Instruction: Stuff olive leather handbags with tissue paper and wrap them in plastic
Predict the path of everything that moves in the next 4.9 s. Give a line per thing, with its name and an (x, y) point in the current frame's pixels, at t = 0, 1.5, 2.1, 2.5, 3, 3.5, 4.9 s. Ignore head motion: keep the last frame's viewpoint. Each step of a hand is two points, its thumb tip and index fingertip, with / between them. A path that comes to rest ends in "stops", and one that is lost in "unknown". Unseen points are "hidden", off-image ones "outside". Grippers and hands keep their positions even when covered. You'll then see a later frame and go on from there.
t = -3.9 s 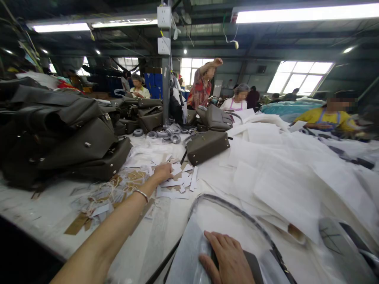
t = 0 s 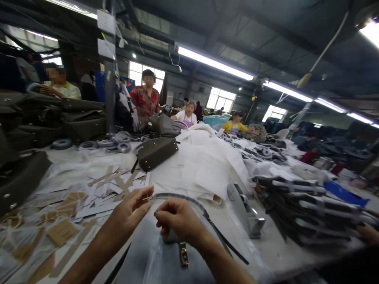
hang tag with plastic sleeve: hidden (154, 216) (152, 217) (159, 213) (147, 212) (143, 217) (131, 212)
left hand: (153, 203)/(154, 190) (150, 210)/(152, 211) (143, 213)/(143, 216) (140, 207)/(138, 212) (143, 204)/(139, 209) (142, 203)/(142, 207) (122, 211)/(116, 212)
right hand: (154, 214)/(158, 218) (160, 224)/(154, 220) (146, 216)/(148, 218) (152, 218)/(156, 208) (140, 216)/(144, 209) (138, 211)/(146, 207) (139, 208)/(142, 214)

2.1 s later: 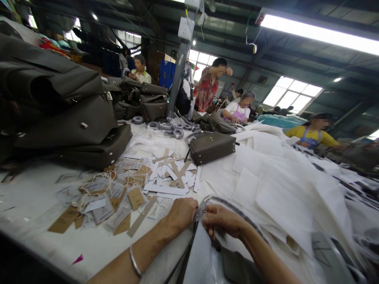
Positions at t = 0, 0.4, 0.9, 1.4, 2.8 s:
hang tag with plastic sleeve: (201, 217) (211, 218) (198, 209) (194, 213) (184, 202)
left hand: (196, 210)/(196, 214) (198, 207)/(194, 210) (200, 204)/(194, 205) (199, 201)/(198, 205) (181, 201)/(175, 199)
right hand: (204, 221)/(203, 221) (209, 225)/(210, 212) (197, 216)/(199, 208) (195, 209)/(201, 207) (195, 206)/(196, 212)

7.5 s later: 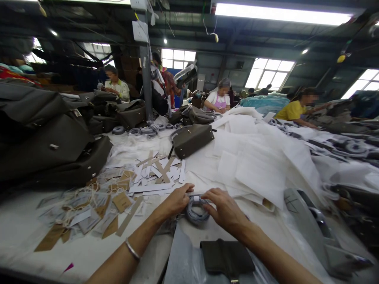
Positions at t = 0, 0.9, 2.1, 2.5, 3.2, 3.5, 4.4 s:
small cardboard strip: hidden hidden (170, 180) (193, 202) (199, 206) (196, 201) (204, 193)
left hand: (187, 200)/(194, 187) (195, 203)/(196, 197) (198, 197)/(195, 196) (190, 198)/(194, 193) (190, 198)/(195, 193) unknown
right hand: (206, 206)/(201, 202) (200, 197)/(197, 195) (174, 173)/(175, 174) (199, 209)/(201, 213) (203, 206)/(200, 208) (196, 202)/(199, 204) (200, 196)/(203, 189)

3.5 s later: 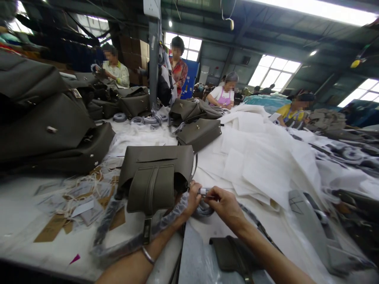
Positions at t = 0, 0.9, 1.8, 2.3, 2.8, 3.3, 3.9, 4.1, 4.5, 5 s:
small cardboard strip: (206, 197) (218, 190) (211, 202) (208, 201) (211, 200) (210, 205) (206, 206) (209, 207) (200, 194) hidden
olive handbag with wrapped handle: (155, 178) (155, 178) (154, 167) (163, 128) (162, 132) stops
right hand: (206, 198)/(208, 200) (215, 194)/(216, 186) (212, 203)/(213, 207) (215, 200)/(213, 201) (212, 200)/(216, 192) (218, 198)/(223, 202) (211, 208)/(211, 210) (212, 207)/(210, 212) (205, 193)/(201, 196) (207, 193)/(202, 191)

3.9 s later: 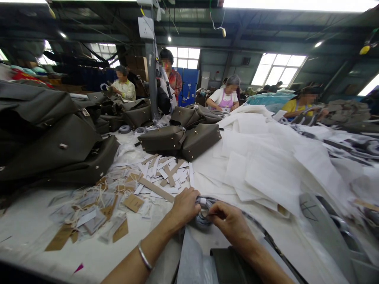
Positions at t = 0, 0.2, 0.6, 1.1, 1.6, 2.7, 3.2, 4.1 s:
olive handbag with protective wrapping: (225, 265) (225, 265) (225, 265) (225, 265) hidden hidden hidden outside
coiled strap in plastic: (203, 214) (201, 213) (197, 209) (201, 212) (185, 222) (196, 224) (204, 233) (203, 240)
small cardboard strip: (205, 213) (208, 214) (199, 201) hidden hidden hidden hidden hidden
left hand: (196, 205)/(199, 197) (195, 204)/(199, 198) (195, 201)/(199, 195) (195, 191)/(192, 201) (200, 197)/(195, 204) (200, 197)/(197, 202) (208, 219)/(202, 210) (205, 220)/(199, 215)
right hand: (211, 215)/(210, 217) (211, 214)/(209, 219) (204, 199)/(199, 203) (207, 200)/(201, 198) (199, 212)/(192, 212) (197, 208)/(200, 203) (200, 219)/(210, 215) (212, 227)/(203, 222)

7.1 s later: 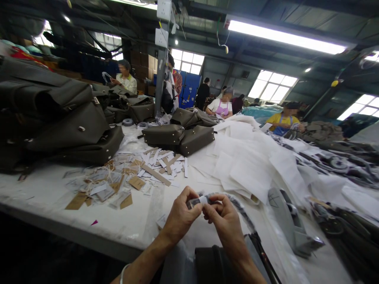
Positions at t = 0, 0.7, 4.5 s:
olive handbag with protective wrapping: (210, 262) (218, 273) hidden
olive handbag with metal feet: (197, 140) (197, 140) (189, 127)
left hand: (201, 205)/(197, 202) (208, 205)/(200, 198) (181, 127)/(177, 127)
right hand: (205, 203)/(210, 201) (207, 202)/(203, 199) unknown

